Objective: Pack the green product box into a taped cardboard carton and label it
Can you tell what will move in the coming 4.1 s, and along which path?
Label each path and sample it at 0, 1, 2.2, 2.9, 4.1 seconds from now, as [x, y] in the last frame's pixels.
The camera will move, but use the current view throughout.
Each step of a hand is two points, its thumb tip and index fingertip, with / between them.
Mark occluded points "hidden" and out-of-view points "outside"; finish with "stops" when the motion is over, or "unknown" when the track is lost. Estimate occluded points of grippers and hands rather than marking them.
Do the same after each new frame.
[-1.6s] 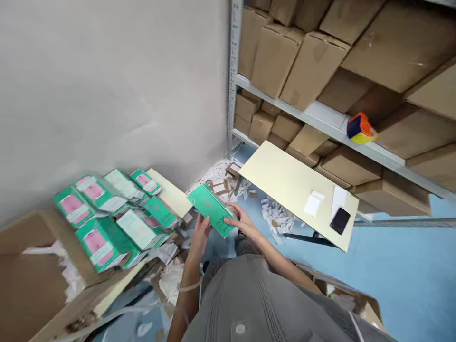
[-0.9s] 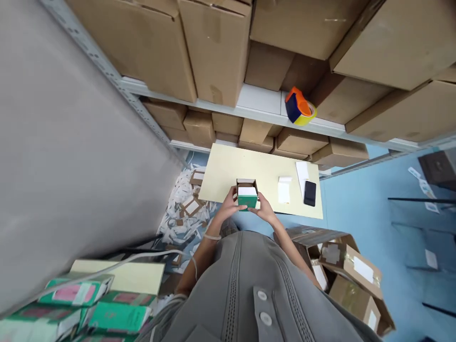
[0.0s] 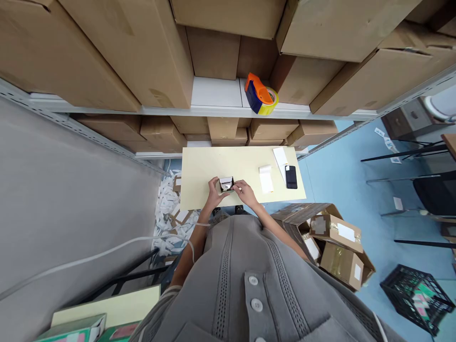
green product box: [226, 185] [227, 181] [197, 156] stops
pale green bottle: hidden [226, 183] [247, 168] [244, 171] [244, 171]
left hand: [230, 193]/[218, 179] [229, 193]/[224, 173] [205, 163]/[190, 148] [232, 180]/[224, 159] [214, 161]/[227, 165]
right hand: [234, 187]/[230, 189] [224, 191]/[228, 178] [264, 169]/[268, 173] [262, 169]/[264, 172] [266, 164]/[263, 162]

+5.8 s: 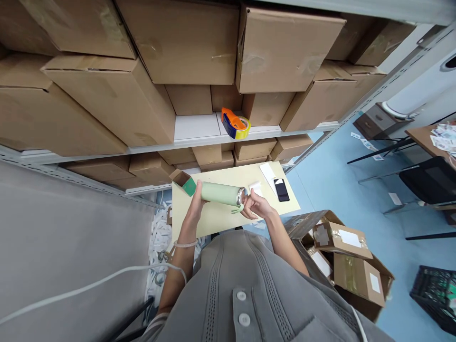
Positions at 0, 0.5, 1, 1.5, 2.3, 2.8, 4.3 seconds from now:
green product box: [185, 182] [185, 182] [185, 182] [185, 182] [185, 182] [185, 182] [223, 200]
pale green bottle: [223, 195] [219, 200] [233, 206] [256, 201] [258, 196] [246, 185] [232, 196]
left hand: [199, 180]/[209, 184] [202, 191]/[216, 197] [220, 204]/[233, 217] [237, 204]/[252, 217] [241, 197]/[253, 213] [210, 186]/[210, 188] [227, 210]/[222, 192]
right hand: [249, 188]/[254, 217] [234, 201]/[235, 216] [248, 194]/[242, 185] [273, 188]/[265, 181] [268, 183]/[268, 182] [258, 177]/[261, 174] [236, 196]/[245, 184]

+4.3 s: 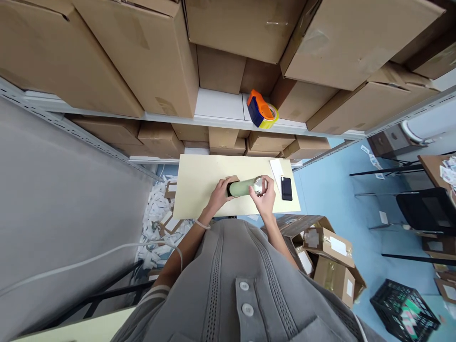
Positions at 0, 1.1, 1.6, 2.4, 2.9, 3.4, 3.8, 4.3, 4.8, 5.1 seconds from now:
green product box: [230, 187] [227, 188] [227, 188] [228, 190] [228, 190] [229, 188] [218, 184] [190, 171] [194, 167] [194, 167]
pale green bottle: [247, 187] [227, 187] [227, 188] [227, 189] hidden hidden hidden hidden hidden hidden
left hand: [234, 198]/[233, 179] [226, 196]/[228, 179] [229, 196]/[226, 180] [231, 202]/[221, 179] [229, 197]/[226, 187] [226, 190]/[226, 188] [215, 180]/[216, 176] [181, 162]/[184, 159] [171, 167]/[169, 158] [151, 241]/[142, 234]
right hand: [251, 187]/[262, 177] [228, 192]/[229, 182] [227, 192]/[227, 184] [239, 197]/[235, 181] [235, 191]/[233, 182] [234, 185]/[233, 183] unknown

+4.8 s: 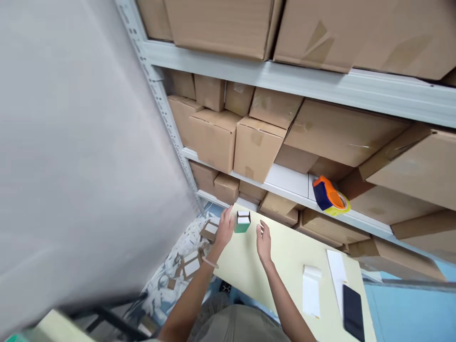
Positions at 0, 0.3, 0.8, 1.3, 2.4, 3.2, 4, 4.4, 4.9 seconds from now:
left hand: [232, 217]/[232, 207] [190, 284]/[186, 270] outside outside unknown
right hand: [260, 226]/[260, 221] [265, 262]/[260, 252] [226, 312]/[214, 290] [227, 322]/[219, 301] unknown

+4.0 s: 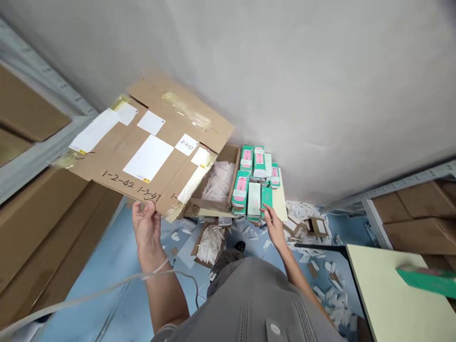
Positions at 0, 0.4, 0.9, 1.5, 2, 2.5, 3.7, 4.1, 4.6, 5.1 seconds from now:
brown cardboard carton with white labels: [148, 148] [333, 165] outside outside outside outside outside outside outside outside
left hand: [156, 203]/[143, 204] [269, 199]/[256, 188] [387, 271]/[369, 250] [430, 292]/[417, 274] [427, 302]/[433, 288] unknown
right hand: [266, 213]/[263, 205] [369, 267]/[360, 254] outside outside outside outside outside outside outside outside

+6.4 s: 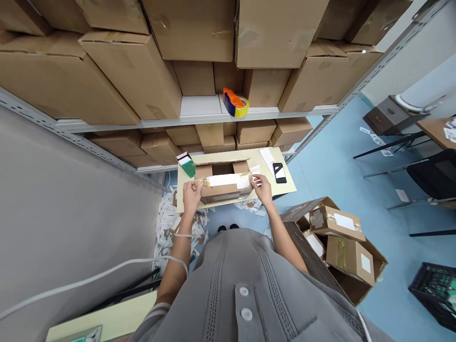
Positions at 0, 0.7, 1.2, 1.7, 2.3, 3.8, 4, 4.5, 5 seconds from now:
brown cardboard carton with white labels: [223, 181] [221, 179] [221, 178] [221, 178] [221, 179] [222, 174] [225, 170] [229, 165] [230, 164]
left hand: [201, 185]/[196, 186] [200, 185]/[194, 184] [200, 184]/[195, 175] [200, 185]/[196, 176] [200, 186]/[196, 177] [199, 184]/[193, 176] [204, 181]/[196, 175] [211, 176]/[201, 171] [211, 175]/[200, 170]
right hand: [253, 181]/[252, 177] [240, 176]/[238, 163] [241, 182]/[240, 172] [242, 183]/[240, 172] [242, 182]/[243, 175] [244, 179]/[244, 171] [248, 172]/[250, 160] [251, 165]/[254, 153] [251, 165]/[253, 154]

